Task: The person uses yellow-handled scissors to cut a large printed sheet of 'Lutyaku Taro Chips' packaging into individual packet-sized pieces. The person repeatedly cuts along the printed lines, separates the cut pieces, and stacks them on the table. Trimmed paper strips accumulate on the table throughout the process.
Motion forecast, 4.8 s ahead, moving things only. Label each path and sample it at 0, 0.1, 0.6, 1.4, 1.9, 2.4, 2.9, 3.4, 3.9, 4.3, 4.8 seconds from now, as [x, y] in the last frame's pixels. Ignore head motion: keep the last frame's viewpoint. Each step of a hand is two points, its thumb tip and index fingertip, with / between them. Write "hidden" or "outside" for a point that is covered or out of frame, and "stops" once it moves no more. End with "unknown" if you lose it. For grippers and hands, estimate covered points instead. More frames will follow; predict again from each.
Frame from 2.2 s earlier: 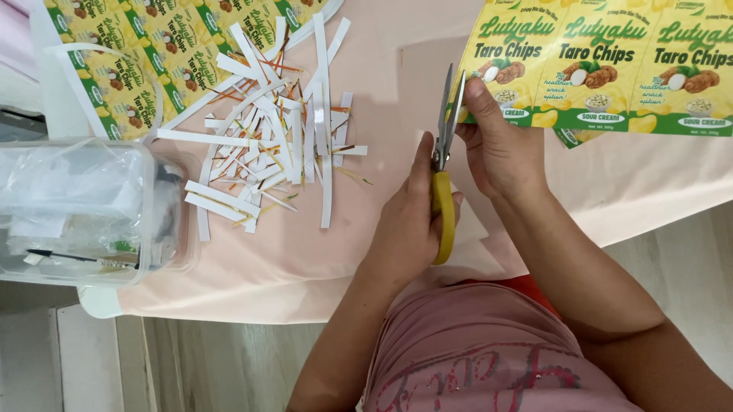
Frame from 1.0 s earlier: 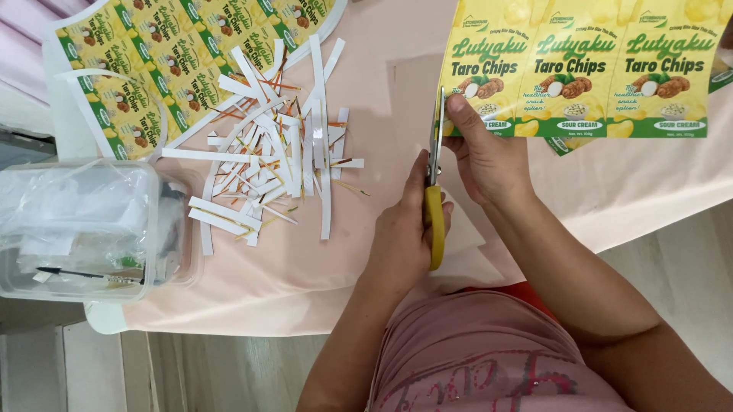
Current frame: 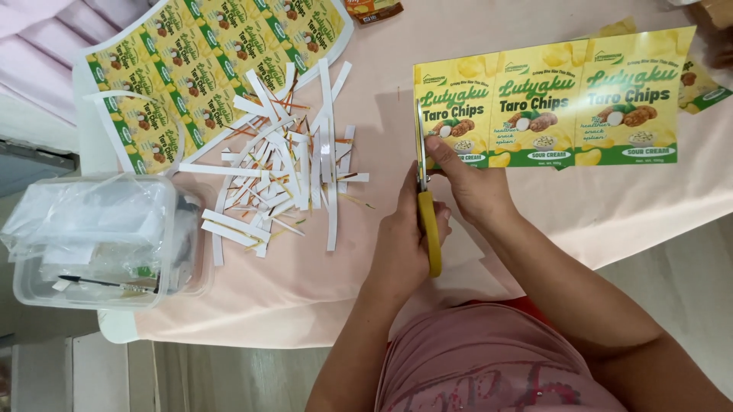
yellow-handled scissors: [425, 195] [423, 194] [419, 188] [405, 179] [340, 165] [304, 187] [361, 174] [410, 210] [414, 205] stops
taro chips label strip: [541, 103] [537, 105] [525, 113] [504, 118] [492, 102] [365, 138] [390, 93] [403, 90] [389, 103] [389, 103] [388, 94]
left hand: [447, 212]/[414, 167] [447, 211]/[412, 163] [442, 204]/[405, 159] [428, 193]/[394, 155] [368, 166]/[339, 143] [349, 168]/[334, 161] [391, 180]/[367, 152] [427, 231]/[399, 179] [428, 225]/[394, 171] [426, 223]/[395, 171] [423, 224]/[401, 175]
right hand: [427, 141]/[444, 120] [425, 145]/[443, 123] [415, 159]/[438, 133] [415, 160]/[424, 161] [418, 183]/[418, 175] [454, 143]/[461, 95] [427, 141]/[449, 91] [439, 126]/[463, 85] [430, 143]/[452, 99] stops

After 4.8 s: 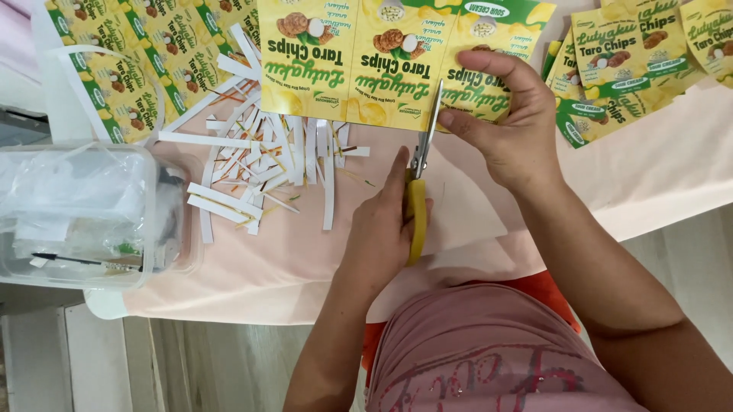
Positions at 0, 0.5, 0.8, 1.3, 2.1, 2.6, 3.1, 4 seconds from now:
yellow-handled scissors: [417, 181] [417, 173] [418, 173] [417, 176] [419, 161] [424, 154] [429, 154] [440, 174]
taro chips label strip: [395, 55] [385, 75] [386, 78] [380, 99] [401, 102] [407, 109] [386, 111] [390, 127]
single taro chips label: hidden hidden hidden hidden hidden hidden [474, 102] [655, 57]
left hand: [428, 204]/[405, 150] [436, 197]/[416, 145] [437, 197]/[418, 142] [434, 191]/[425, 181] [439, 188]/[415, 138] [447, 182]/[421, 120] [451, 180]/[429, 127] [452, 203]/[439, 138]
right hand: [439, 113]/[464, 62] [429, 128]/[463, 48] [431, 130]/[464, 49] [427, 137]/[453, 61] [429, 146]/[451, 73] [439, 154]/[455, 82] [451, 154]/[468, 81] [429, 93]/[423, 57]

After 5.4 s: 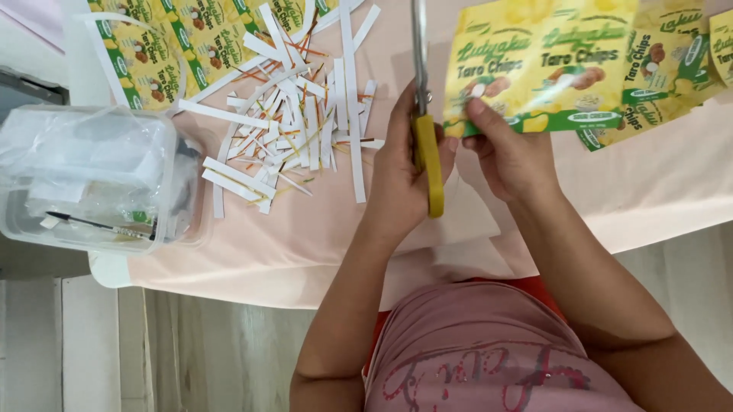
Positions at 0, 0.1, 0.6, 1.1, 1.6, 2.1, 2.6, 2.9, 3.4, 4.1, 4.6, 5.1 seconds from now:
yellow-handled scissors: [423, 119] [429, 130] [455, 152] [454, 152] [451, 153] [451, 154] [445, 147] [442, 145] [442, 144] [439, 147] [435, 143] [431, 137]
taro chips label strip: [541, 63] [563, 52] [579, 44] [578, 45] [583, 43] [578, 41] [561, 60] [543, 62] [545, 69] [538, 69] [522, 79] [509, 85]
left hand: [451, 143]/[413, 85] [458, 151]/[420, 90] [470, 175]/[444, 108] [469, 176]/[444, 110] [463, 174]/[442, 112] [466, 175]/[443, 114] [466, 172]/[434, 113] [465, 166]/[428, 106] [459, 165]/[430, 106] [453, 167]/[428, 109] [452, 164]/[420, 105] [451, 159]/[413, 99]
right hand: [471, 93]/[480, 89] [496, 69]/[500, 69] [502, 64]/[516, 46] [502, 65]/[517, 47] [499, 67]/[514, 49] [502, 61]/[503, 52] [465, 80]/[484, 74] [454, 89]/[477, 73] [455, 93]/[485, 70] [458, 96]/[480, 77] [437, 105]/[470, 82] [424, 113]/[459, 89]

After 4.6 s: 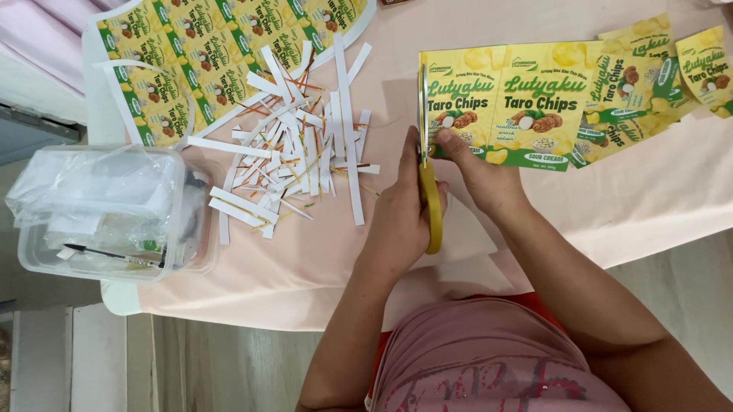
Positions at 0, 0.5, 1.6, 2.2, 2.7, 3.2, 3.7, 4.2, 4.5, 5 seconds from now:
yellow-handled scissors: [426, 167] [421, 162] [349, 134] [368, 141] [423, 189] stops
taro chips label strip: [504, 105] [492, 111] [428, 95] [450, 79] [467, 69] [460, 80] [462, 80] [462, 79] [461, 77] [452, 90]
left hand: [443, 186]/[410, 133] [440, 181]/[403, 127] [382, 147]/[352, 113] [407, 150]/[379, 124] [442, 214]/[414, 154] [443, 212]/[413, 150] [443, 212]/[415, 149] [440, 212]/[415, 150] [438, 213]/[418, 154] [443, 210]/[420, 163]
right hand: [426, 132]/[457, 109] [414, 140]/[447, 115] [466, 134]/[470, 114] [446, 114]/[457, 99] [467, 104]/[484, 73] [461, 112]/[474, 84] [461, 112]/[476, 85] [461, 114]/[472, 91] [459, 113]/[467, 94] [470, 92]/[470, 90]

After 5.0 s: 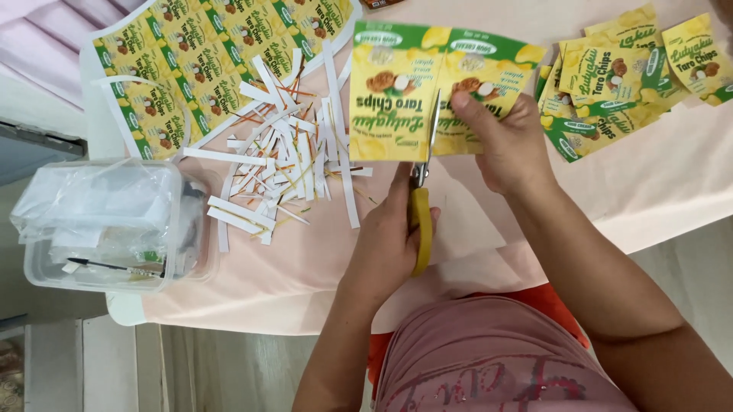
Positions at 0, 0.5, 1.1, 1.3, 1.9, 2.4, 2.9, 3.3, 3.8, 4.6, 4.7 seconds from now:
yellow-handled scissors: [419, 190] [421, 186] [420, 192] [416, 195] [397, 205] [389, 209] [388, 211] [387, 215] [354, 191] [353, 142] [358, 144]
taro chips label strip: [438, 92] [434, 102] [386, 124] [384, 127] [380, 130] [383, 132] [385, 133] [385, 139] [555, 42] [432, 140] [427, 138]
single taro chips label: hidden hidden [470, 116] [465, 123] [448, 156] [445, 166] [446, 169] [442, 172] [575, 91] [582, 105] [582, 105]
left hand: [435, 211]/[410, 165] [436, 202]/[414, 170] [438, 207]/[424, 190] [427, 207]/[419, 197] [385, 230]/[393, 202] [374, 232]/[372, 225] [370, 232]/[364, 232] [366, 229]/[362, 230] [357, 217]/[353, 157] [390, 158]/[346, 112] [393, 159]/[350, 113]
right hand: [455, 93]/[455, 91] [452, 99]/[451, 97] [439, 123]/[440, 115] [446, 121]/[454, 86] [437, 133]/[414, 99] [440, 146]/[426, 108] [441, 149]/[429, 109] [438, 154]/[426, 116] [587, 59]/[602, 35] [419, 185]/[423, 168] [416, 181]/[418, 171]

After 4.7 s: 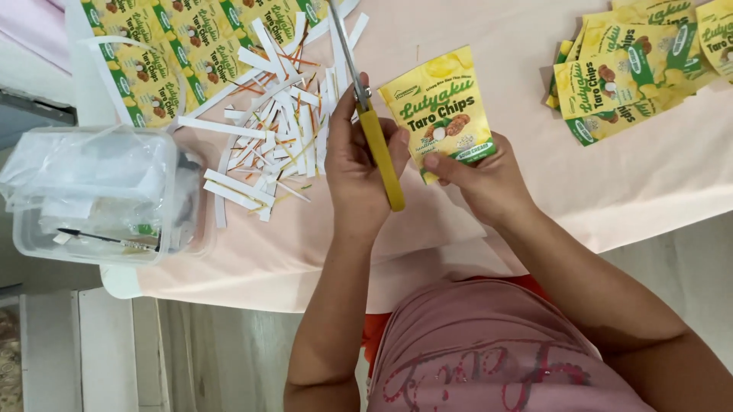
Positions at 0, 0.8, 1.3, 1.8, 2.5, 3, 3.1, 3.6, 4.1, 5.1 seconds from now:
yellow-handled scissors: [368, 114] [445, 167] [445, 167] [442, 167] [436, 161] [437, 160] [437, 159] [432, 152] [428, 147] [368, 129]
taro chips label strip: [441, 112] [514, 48] [515, 49] [513, 46] [486, 58] [486, 60] [486, 61] [470, 74] [463, 83] [449, 89]
left hand: [405, 133]/[361, 80] [463, 188]/[426, 130] [461, 188]/[428, 130] [457, 189]/[429, 133] [453, 182]/[423, 130] [457, 177]/[426, 126] [459, 179]/[429, 129] [455, 174]/[418, 121] [449, 172]/[407, 117] [396, 142]/[377, 119]
right hand: [426, 159]/[429, 148] [476, 74]/[476, 79] [477, 79]/[474, 82] [473, 78]/[473, 83] [453, 94]/[456, 98] [451, 97]/[451, 102] [451, 99]/[452, 103] [442, 113]/[445, 121] [434, 121]/[435, 128] [431, 124]/[441, 124]

